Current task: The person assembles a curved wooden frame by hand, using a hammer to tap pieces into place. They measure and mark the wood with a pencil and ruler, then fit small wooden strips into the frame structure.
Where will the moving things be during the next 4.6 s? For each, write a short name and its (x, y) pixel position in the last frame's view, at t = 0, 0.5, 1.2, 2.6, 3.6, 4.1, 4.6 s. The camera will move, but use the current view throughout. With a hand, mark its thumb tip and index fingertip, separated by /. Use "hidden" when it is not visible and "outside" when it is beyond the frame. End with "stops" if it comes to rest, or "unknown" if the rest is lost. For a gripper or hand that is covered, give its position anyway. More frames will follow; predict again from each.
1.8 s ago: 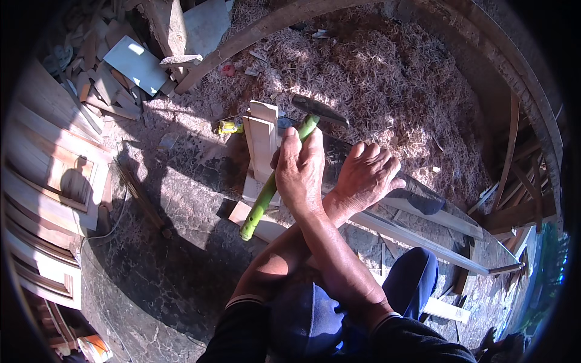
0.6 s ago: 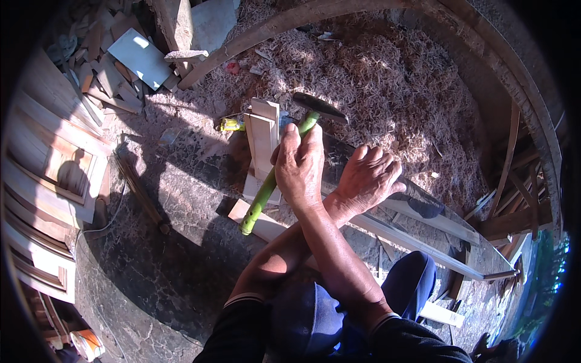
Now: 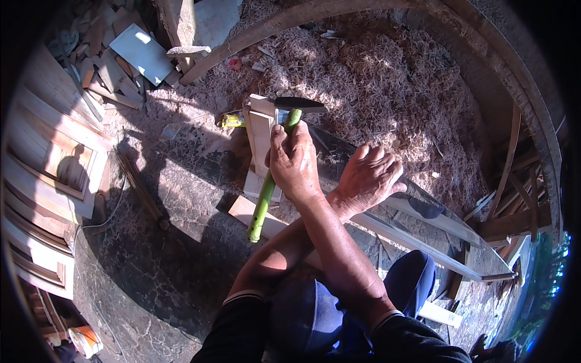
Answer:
green-handled hammer: (280, 157) (280, 157) (278, 154) (489, 306) (510, 296) (509, 292) (512, 290)
long tinted glass pane: (399, 205) (399, 205) (397, 207) (405, 212) (455, 248) stops
left hand: (404, 187)/(393, 170) (403, 188)/(393, 170) (404, 189)/(392, 170) (393, 190)/(391, 171) (423, 217)/(420, 211) stops
right hand: (275, 128)/(284, 136) (277, 126)/(285, 133) (276, 122)/(282, 130) (507, 294)/(506, 274) (507, 294)/(516, 289) (505, 292)/(514, 285) (510, 287)/(517, 280)

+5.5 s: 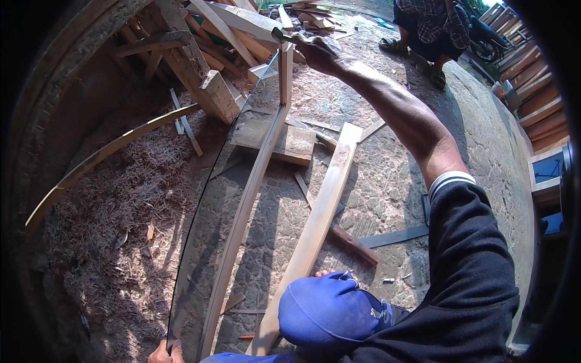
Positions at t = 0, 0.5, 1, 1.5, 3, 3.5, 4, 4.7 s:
green-handled hammer: (300, 42) (298, 39) (296, 39) (296, 38) (307, 196) (299, 202) stops
long tinted glass pane: (219, 205) (218, 204) (217, 205) (216, 203) (190, 317) (186, 347) outside outside
left hand: (177, 343)/(175, 341) (177, 342)/(174, 341) (176, 341)/(175, 341) (175, 341)/(173, 338) (187, 326)/(181, 328) (185, 328)/(169, 325) outside outside
right hand: (298, 48)/(286, 36) (297, 50)/(287, 37) (299, 47)/(286, 32) (293, 47)/(285, 31) (304, 209)/(291, 203) (198, 309)/(169, 307) (185, 299)/(176, 295) (196, 301)/(191, 291)

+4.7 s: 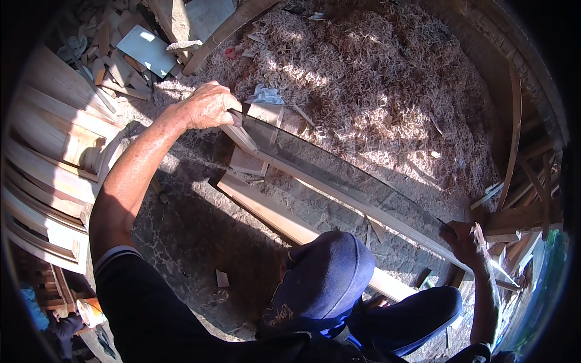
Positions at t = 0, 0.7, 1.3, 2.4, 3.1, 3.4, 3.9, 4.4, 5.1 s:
long tinted glass pane: (354, 183) (359, 183) (415, 218) (463, 244) (469, 239) (478, 237) (486, 246) (500, 219) (548, 220)
left hand: (231, 123)/(238, 117) (228, 121)/(228, 116) (198, 106)/(206, 96) (213, 105)/(219, 91) (232, 89)/(229, 80) (250, 65)/(244, 64) (231, 11)/(240, 24) (185, 9)/(208, 16) (139, 13)/(160, 19)
right hand: (442, 236)/(446, 231) (448, 233)/(451, 229) (457, 249)/(464, 222) (476, 262)/(481, 251) (488, 262)/(491, 254) (493, 259)/(497, 251) (496, 262)/(502, 249) (513, 244)/(520, 230) (525, 256)/(527, 256)

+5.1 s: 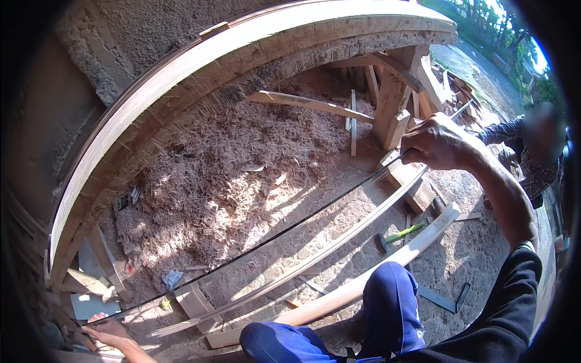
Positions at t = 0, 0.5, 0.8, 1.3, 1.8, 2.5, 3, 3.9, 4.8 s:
long tinted glass pane: (286, 247) hidden hidden hidden hidden (232, 9) (239, 17) (255, 20) (255, 20)
U-shaped wooden frame: (320, 255) (320, 255) (320, 255) (320, 255) (320, 255) (320, 255) (320, 255) (320, 255) (340, 238)
right hand: (404, 161)/(409, 155) outside unknown

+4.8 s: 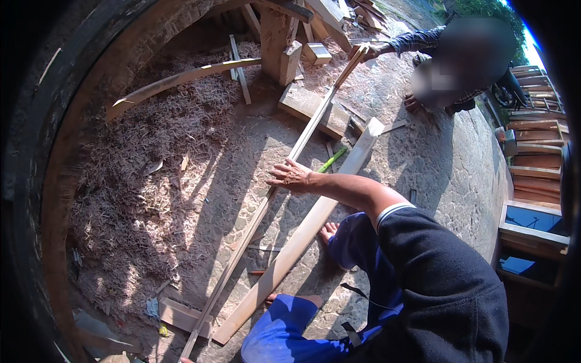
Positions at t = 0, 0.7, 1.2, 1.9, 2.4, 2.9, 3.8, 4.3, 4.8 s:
U-shaped wooden frame: (267, 200) (237, 191) (224, 202) (226, 225) (227, 238) (235, 213) (252, 183) (251, 179) (250, 178)
left hand: (177, 346)/(174, 358) (154, 326)/(152, 339) unknown
right hand: (288, 189)/(269, 181) (252, 183)/(243, 180) (251, 187)/(235, 184) (251, 192)/(238, 191) (256, 192)/(242, 190) (253, 200)/(232, 198) (227, 250)/(207, 248) (225, 252)/(212, 249) (223, 249)/(212, 246)

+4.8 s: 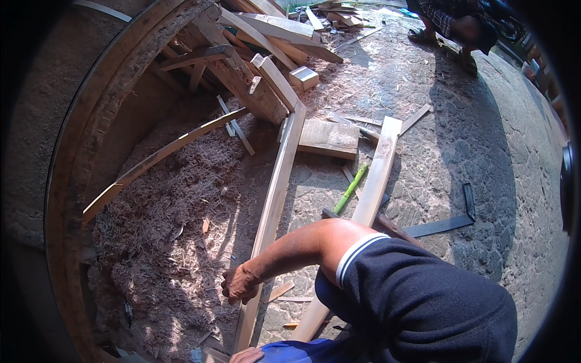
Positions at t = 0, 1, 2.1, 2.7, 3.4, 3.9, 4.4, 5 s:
U-shaped wooden frame: (267, 229) (271, 214) (280, 209) (287, 216) (264, 306) (248, 338) (228, 348) (237, 341)
left hand: (262, 362)/(259, 354) (264, 297)/(251, 296) (266, 309)/(257, 308) (269, 307)/(260, 305) (240, 341)/(225, 345) outside outside outside
right hand: (248, 303)/(238, 300) (260, 66)/(287, 39) (282, 76)/(298, 55) (304, 88)/(314, 66) (283, 278)/(265, 273) (281, 276)/(269, 271) (275, 268)/(263, 262) (278, 262)/(267, 257)

